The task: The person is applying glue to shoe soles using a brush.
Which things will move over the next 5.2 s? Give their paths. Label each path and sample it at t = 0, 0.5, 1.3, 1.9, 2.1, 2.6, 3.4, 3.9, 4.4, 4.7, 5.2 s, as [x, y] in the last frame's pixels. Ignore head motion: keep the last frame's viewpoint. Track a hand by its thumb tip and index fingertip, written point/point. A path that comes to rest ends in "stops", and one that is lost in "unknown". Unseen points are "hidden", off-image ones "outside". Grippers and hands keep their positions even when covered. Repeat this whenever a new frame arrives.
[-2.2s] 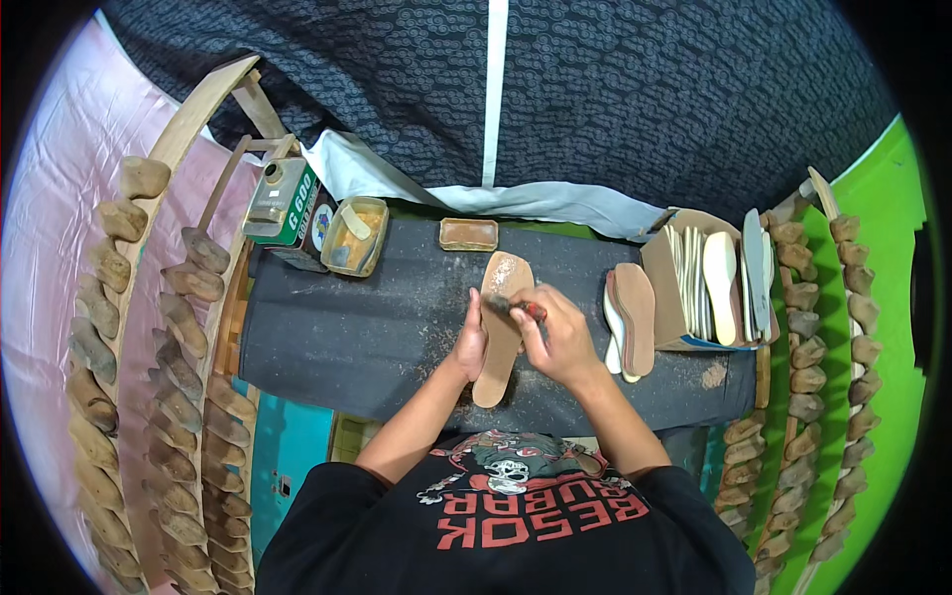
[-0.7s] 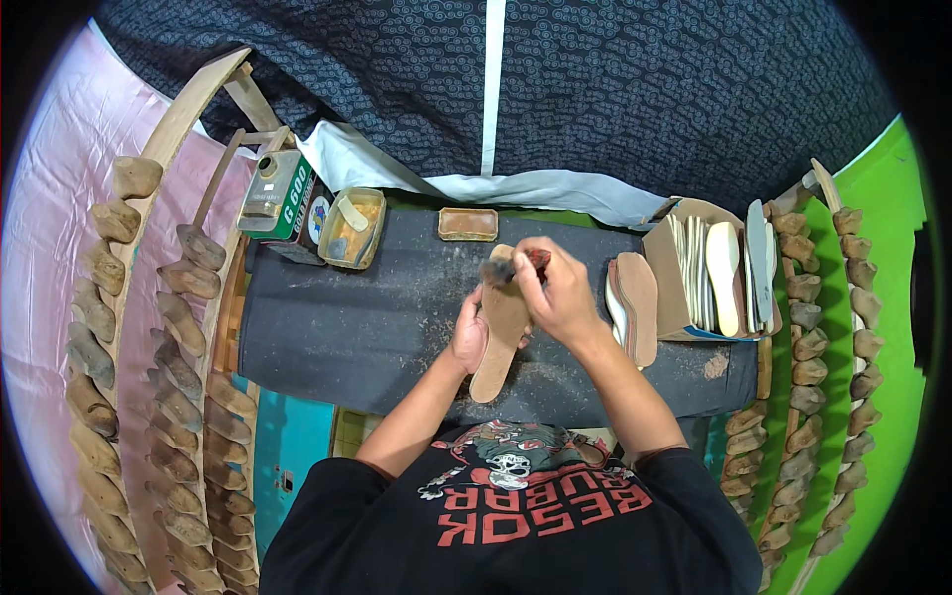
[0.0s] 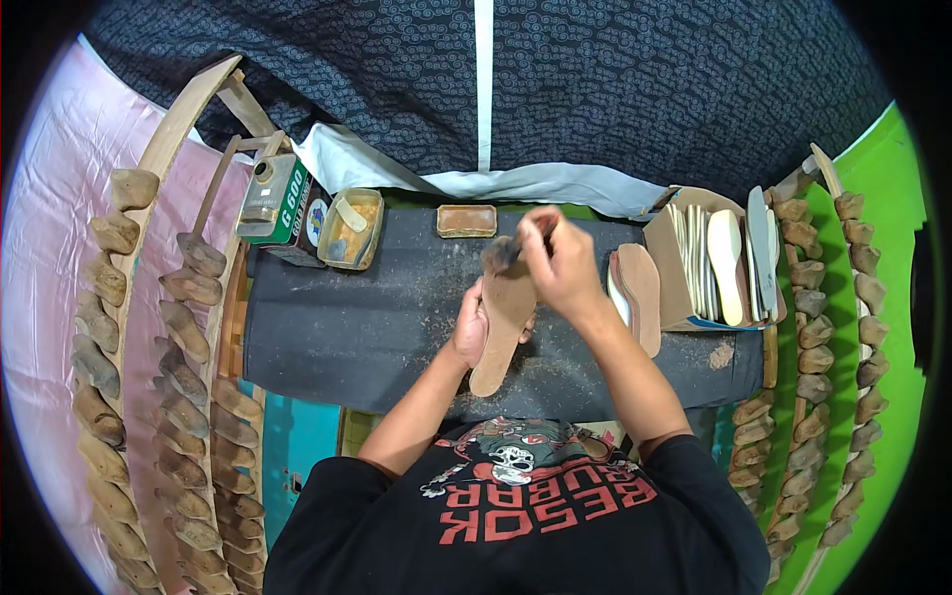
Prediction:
brown shoe sole: [504, 317] [505, 319] [503, 320] [499, 321] [491, 324] [462, 331] [485, 301] [494, 302] stops
glue brush with red-orange handle: [521, 242] [529, 244] [516, 281] [523, 264] [529, 205] [494, 210] [534, 223] [546, 233] [541, 227] [526, 269] [517, 273]
left hand: [482, 278]/[528, 282] [485, 279]/[531, 283] [480, 279]/[527, 279] [474, 280]/[520, 282] [464, 285]/[512, 283] [430, 297]/[473, 285] [444, 261]/[500, 257] [453, 260]/[510, 262] stops
right hand: [527, 228]/[530, 228] [534, 228]/[538, 231] [520, 271]/[524, 265] [527, 255]/[530, 250] [538, 192]/[536, 194] [492, 202]/[498, 204] [559, 212]/[548, 211] [558, 229]/[559, 224] [552, 225]/[553, 221] [533, 260]/[536, 252] [528, 261]/[531, 253]

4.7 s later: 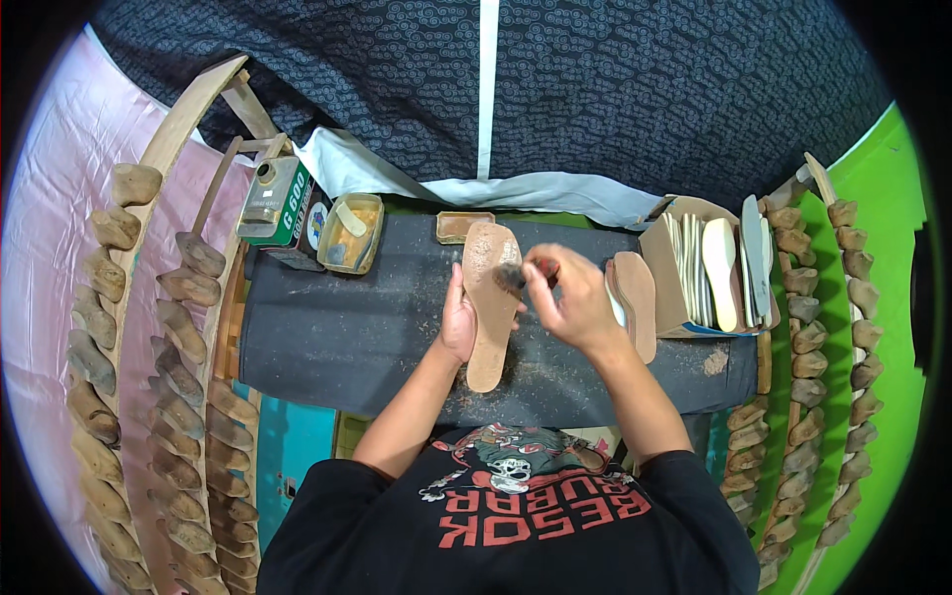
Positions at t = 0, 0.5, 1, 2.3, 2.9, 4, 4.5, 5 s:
brown shoe sole: [492, 306] [494, 310] [497, 312] [509, 315] [509, 317] [492, 312] [452, 318] [448, 326]
glue brush with red-orange handle: [527, 274] [517, 278] [524, 272] [556, 248] [567, 236] [557, 255] [511, 216] [495, 222]
left hand: [451, 264]/[510, 266] [458, 267]/[512, 269] [461, 268]/[517, 273] [476, 272]/[531, 282] [479, 273]/[533, 285] [454, 272]/[513, 279] [404, 287]/[458, 276] [407, 296]/[458, 280]
right hand: [534, 265]/[536, 258] [528, 267]/[531, 258] [533, 266]/[539, 258] [575, 236]/[578, 238] [588, 222]/[588, 223] [573, 242]/[576, 241] [514, 204]/[518, 208] [497, 209]/[504, 212]

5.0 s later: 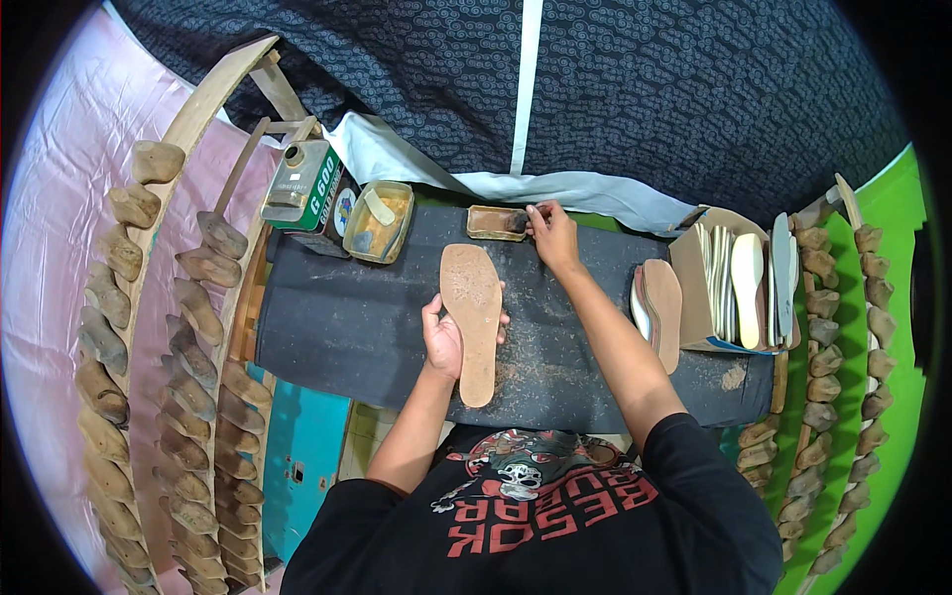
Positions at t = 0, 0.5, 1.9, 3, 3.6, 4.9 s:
brown shoe sole: [476, 324] [507, 295] [526, 294] [532, 298] [537, 304] [530, 296]
glue brush with red-orange handle: [528, 220] [566, 246] [568, 271] [577, 262] stops
left hand: [436, 290]/[490, 277] [468, 261]/[521, 258] [491, 254]/[544, 257] [500, 255]/[557, 263] [508, 261]/[563, 265] [497, 257]/[549, 259]
right hand: [532, 208]/[538, 211] [600, 233]/[591, 232] [596, 253]/[592, 257] [599, 250]/[597, 251] stops

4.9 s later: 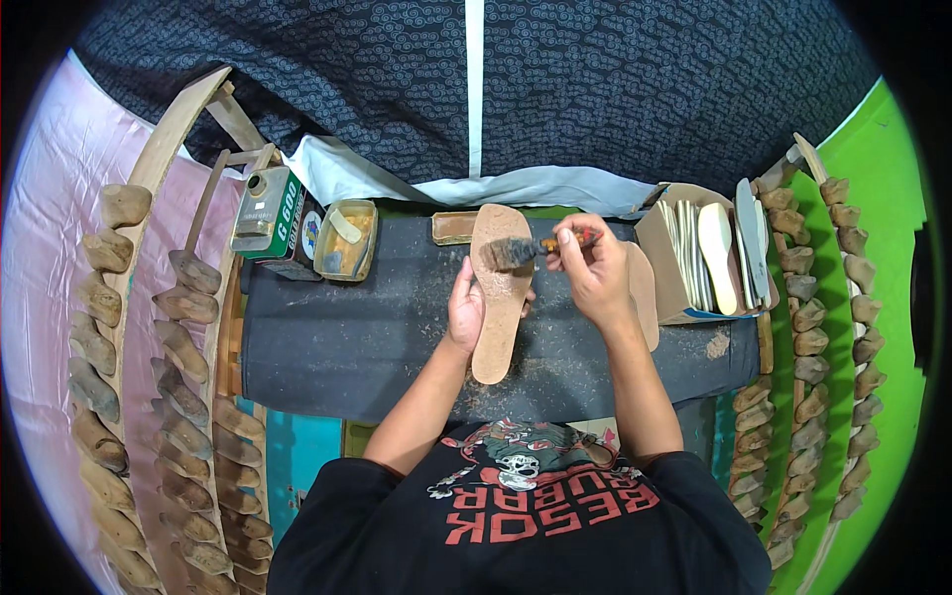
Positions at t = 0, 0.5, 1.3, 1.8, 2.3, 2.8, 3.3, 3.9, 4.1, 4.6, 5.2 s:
brown shoe sole: [501, 293] [501, 285] [475, 291] [435, 300] [442, 290] [482, 254] [490, 250] [493, 254] [496, 257] [505, 263] [504, 263]
glue brush with red-orange handle: [540, 247] [561, 262] [535, 242] [504, 210] [518, 199] [527, 256] [538, 272] [557, 250] [553, 278] [554, 292] [538, 308]
left hand: [465, 259]/[516, 254] [462, 251]/[516, 248] [432, 261]/[484, 255] [388, 278]/[432, 263] [392, 268]/[441, 253] [424, 228]/[471, 209] [440, 218]/[495, 210] [441, 219]/[497, 207] [442, 223]/[497, 214] [456, 226]/[514, 223] [457, 227]/[519, 229]
right hand: [563, 236]/[561, 233] [587, 240]/[584, 241] [554, 224]/[554, 229] [505, 197]/[508, 206] [533, 191]/[530, 195] [562, 236]/[554, 242] [568, 248]/[562, 255] [580, 235]/[578, 242] [579, 255]/[578, 260] [566, 278]/[575, 273] [547, 290]/[555, 285]

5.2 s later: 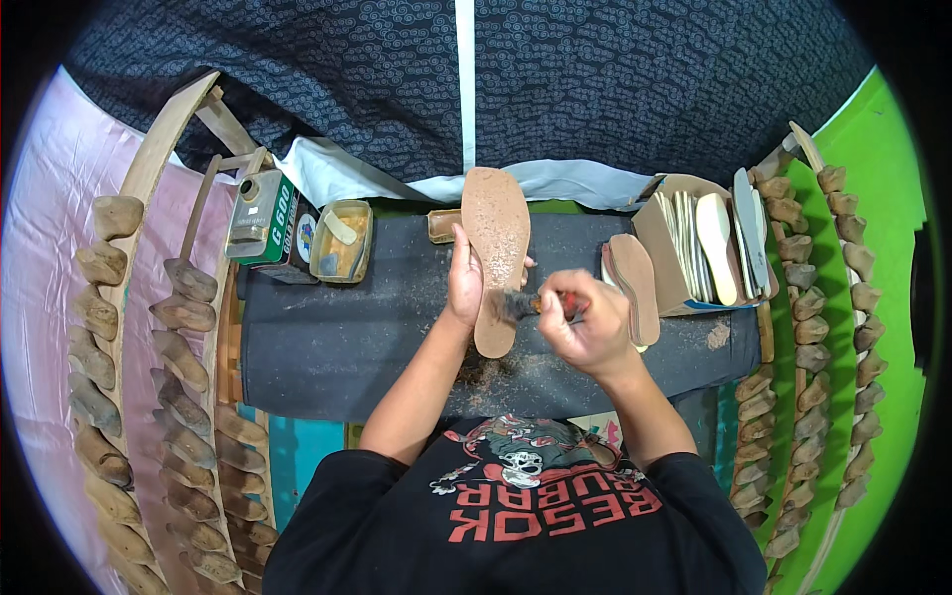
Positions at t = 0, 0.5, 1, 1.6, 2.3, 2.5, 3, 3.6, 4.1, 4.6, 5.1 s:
brown shoe sole: [501, 260] [510, 264] [504, 261] [516, 270] [504, 258] [506, 263] [491, 275] [485, 281] [457, 293] [412, 314] [417, 274]
glue brush with red-orange handle: [537, 305] [539, 296] [543, 282] [594, 236] [567, 276] [586, 252] [571, 271] [557, 315] [515, 315] [488, 215] [505, 199]
left hand: [453, 226]/[515, 225] [458, 227]/[519, 223] [450, 226]/[509, 215] [466, 236]/[532, 235] [449, 225]/[511, 217] [451, 228]/[512, 222] [433, 241]/[494, 229] [436, 252]/[494, 247] [408, 270]/[464, 262] [362, 300]/[408, 278] [373, 263]/[413, 239]
right hand: [546, 287]/[554, 282] [544, 281]/[553, 275] [553, 268]/[562, 263] [607, 230]/[612, 226] [581, 263]/[587, 264] [598, 247]/[604, 246] [587, 270]/[589, 267] [571, 308]/[574, 302] [534, 296]/[535, 293] [489, 206]/[493, 207] [521, 195]/[518, 192]

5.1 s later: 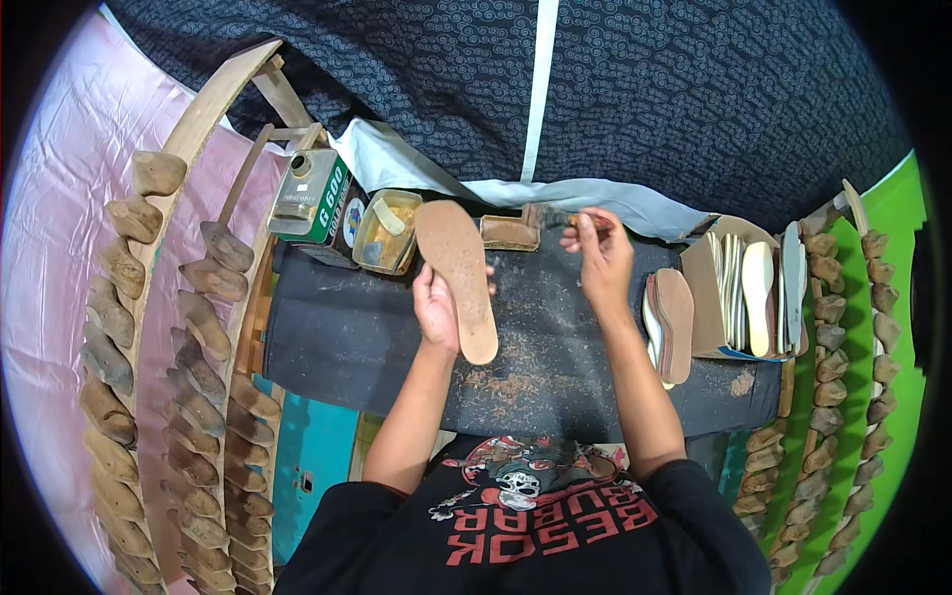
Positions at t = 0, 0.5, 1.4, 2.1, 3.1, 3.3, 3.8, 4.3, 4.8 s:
brown shoe sole: [466, 281] [514, 243] [528, 258] [537, 251] [544, 249] [543, 247] [544, 239] stops
glue brush with red-orange handle: [565, 219] [574, 301] [603, 305] [584, 314] [597, 297] [584, 320] [581, 318] [589, 307] [579, 303]
left hand: [422, 263]/[467, 245] [474, 218]/[519, 208] [493, 230]/[541, 230] [501, 224]/[550, 228] [504, 218]/[558, 223] [501, 217]/[555, 223] [503, 207]/[557, 214] [504, 209]/[558, 219] [496, 207]/[552, 216]
right hand: [582, 218]/[579, 214] [598, 285]/[595, 285] [622, 295]/[621, 294] [603, 306]/[605, 302] [615, 293]/[620, 288] [601, 309]/[606, 306] [594, 304]/[601, 302] [602, 293]/[609, 292] [592, 296]/[599, 294]

